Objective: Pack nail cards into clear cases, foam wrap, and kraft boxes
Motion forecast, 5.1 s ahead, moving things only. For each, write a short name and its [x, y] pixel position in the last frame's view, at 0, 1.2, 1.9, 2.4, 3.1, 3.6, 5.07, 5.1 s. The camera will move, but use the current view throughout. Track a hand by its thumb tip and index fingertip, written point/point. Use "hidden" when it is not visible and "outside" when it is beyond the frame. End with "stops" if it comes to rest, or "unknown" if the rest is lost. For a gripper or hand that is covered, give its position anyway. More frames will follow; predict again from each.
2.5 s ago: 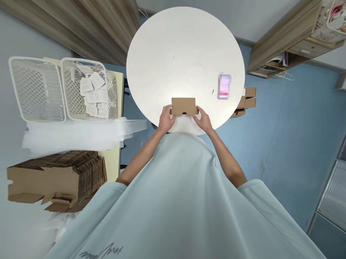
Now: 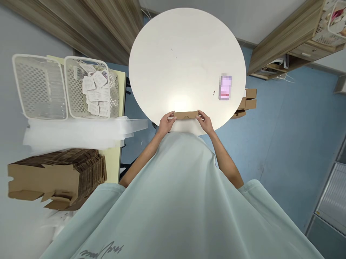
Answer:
small kraft cardboard box: [186, 115] [187, 120] [190, 133] [208, 148] [250, 150] [264, 140] [260, 93] [259, 93]
left hand: [177, 116]/[175, 111] [178, 123]/[172, 117] [184, 140]/[180, 134] [198, 153]/[194, 146] [243, 154]/[233, 147] [260, 145]/[247, 139] [253, 97]/[252, 96] [252, 97]/[251, 96]
right hand: [196, 115]/[197, 110] [196, 123]/[197, 116] [199, 138]/[199, 131] [219, 161]/[219, 149] [260, 161]/[255, 154] [274, 148]/[265, 143] [264, 97]/[262, 97] [262, 97]/[260, 97]

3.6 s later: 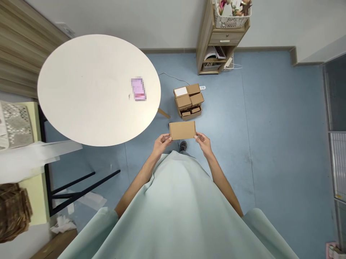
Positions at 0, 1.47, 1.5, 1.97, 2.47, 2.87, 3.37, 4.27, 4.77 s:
small kraft cardboard box: [182, 130] [197, 86] [197, 86] stops
left hand: [173, 137]/[170, 135] [191, 92]/[191, 91] [191, 92]/[191, 91] [188, 94]/[189, 93] [185, 93]/[187, 91] [181, 86]/[184, 87] [178, 85]/[180, 89] [118, 132]/[127, 130] [36, 173]/[64, 163]
right hand: [194, 136]/[194, 133] [203, 88]/[204, 89] [203, 89]/[203, 90] [200, 92]/[199, 91] [200, 89]/[201, 90] [197, 79]/[198, 83] [194, 80]/[193, 84] [135, 114]/[140, 114] [55, 154]/[76, 148]

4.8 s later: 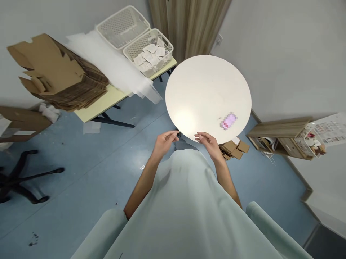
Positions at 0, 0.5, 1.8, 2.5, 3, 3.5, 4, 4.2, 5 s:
white card of pink press-on nails: hidden hidden [151, 63] [160, 55] [174, 68] [168, 68] [160, 63] [159, 62] [161, 58]
left hand: [179, 131]/[180, 132] [143, 90]/[146, 96] [150, 67]/[151, 67] [155, 54]/[153, 61] [171, 66]/[169, 72] [167, 58]/[173, 67] [158, 48]/[161, 58] [155, 46]/[159, 56] [159, 48]/[169, 53]
right hand: [199, 135]/[196, 134] [167, 94]/[166, 99] [151, 71]/[157, 81] [166, 64]/[169, 70] [167, 69]/[177, 74] [164, 66]/[165, 73] [161, 66]/[163, 78] [160, 66]/[162, 77] [155, 59]/[163, 71]

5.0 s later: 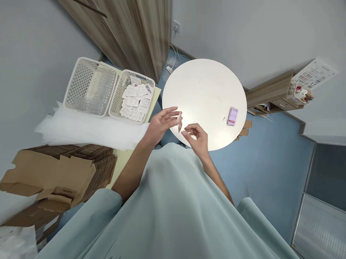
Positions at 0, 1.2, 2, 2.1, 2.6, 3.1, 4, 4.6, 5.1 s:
white card of pink press-on nails: [180, 122] [183, 124] [183, 123] [184, 123] [183, 120] [182, 121] [183, 123] [195, 127] [182, 128]
left hand: [181, 120]/[179, 108] [178, 124]/[175, 124] [181, 126]/[177, 126] [182, 127]/[179, 128] [186, 128]/[182, 118] [176, 121]/[173, 121] [187, 131]/[179, 118] [191, 127]/[187, 124] [177, 130]/[178, 126]
right hand: [180, 130]/[185, 129] [191, 122]/[189, 123] [190, 118]/[190, 117] [190, 118]/[190, 114] [186, 117]/[187, 115] [187, 117]/[187, 119] [185, 126]/[186, 126] [198, 127]/[196, 126] [185, 129]/[186, 126]

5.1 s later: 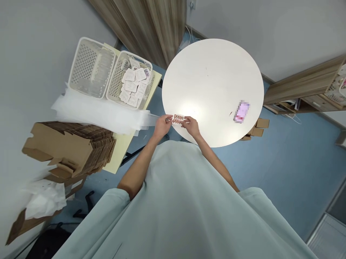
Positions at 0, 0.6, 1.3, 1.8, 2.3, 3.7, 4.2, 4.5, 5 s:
white card of pink press-on nails: [178, 119] [169, 114] hidden hidden hidden hidden hidden hidden hidden
clear hinged plastic case: hidden hidden hidden hidden [87, 83] [16, 113] [21, 120] [24, 126] [44, 115]
left hand: [172, 121]/[173, 117] [140, 111]/[143, 107] [73, 102]/[79, 99] [63, 106]/[68, 103] [62, 105]/[68, 102] [8, 121]/[35, 106] [15, 129]/[39, 113] [14, 133]/[40, 114] [30, 125]/[39, 100]
right hand: [181, 121]/[183, 118] [164, 114]/[165, 111] [95, 87]/[97, 84] [92, 87]/[94, 84] [91, 86]/[90, 81] [9, 132]/[38, 115] [17, 136]/[42, 119] [17, 135]/[39, 119] [15, 100]/[54, 101]

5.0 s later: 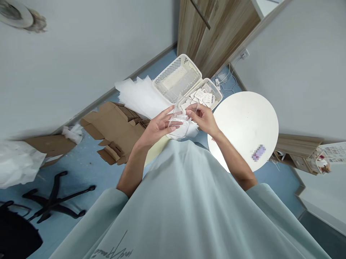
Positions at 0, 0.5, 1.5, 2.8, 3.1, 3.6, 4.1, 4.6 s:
white card of pink press-on nails: hidden hidden [212, 137] [233, 148] [235, 150] [234, 153] [236, 144] [222, 137]
clear hinged plastic case: [181, 121] [196, 122] [227, 133] [238, 145] [239, 145] [238, 148] [236, 143] [222, 137]
left hand: [178, 128]/[175, 106] [196, 121]/[196, 112] [227, 133]/[225, 128] [239, 143]/[237, 137] [239, 144]/[236, 138] [237, 147]/[236, 141] [235, 137]/[234, 134] [221, 135]/[217, 126]
right hand: [185, 111]/[184, 111] [201, 113]/[200, 113] [213, 140]/[214, 136] [237, 148]/[235, 145] [241, 148]/[237, 145] [256, 142]/[244, 140] [242, 153]/[238, 146] [228, 144]/[222, 141]

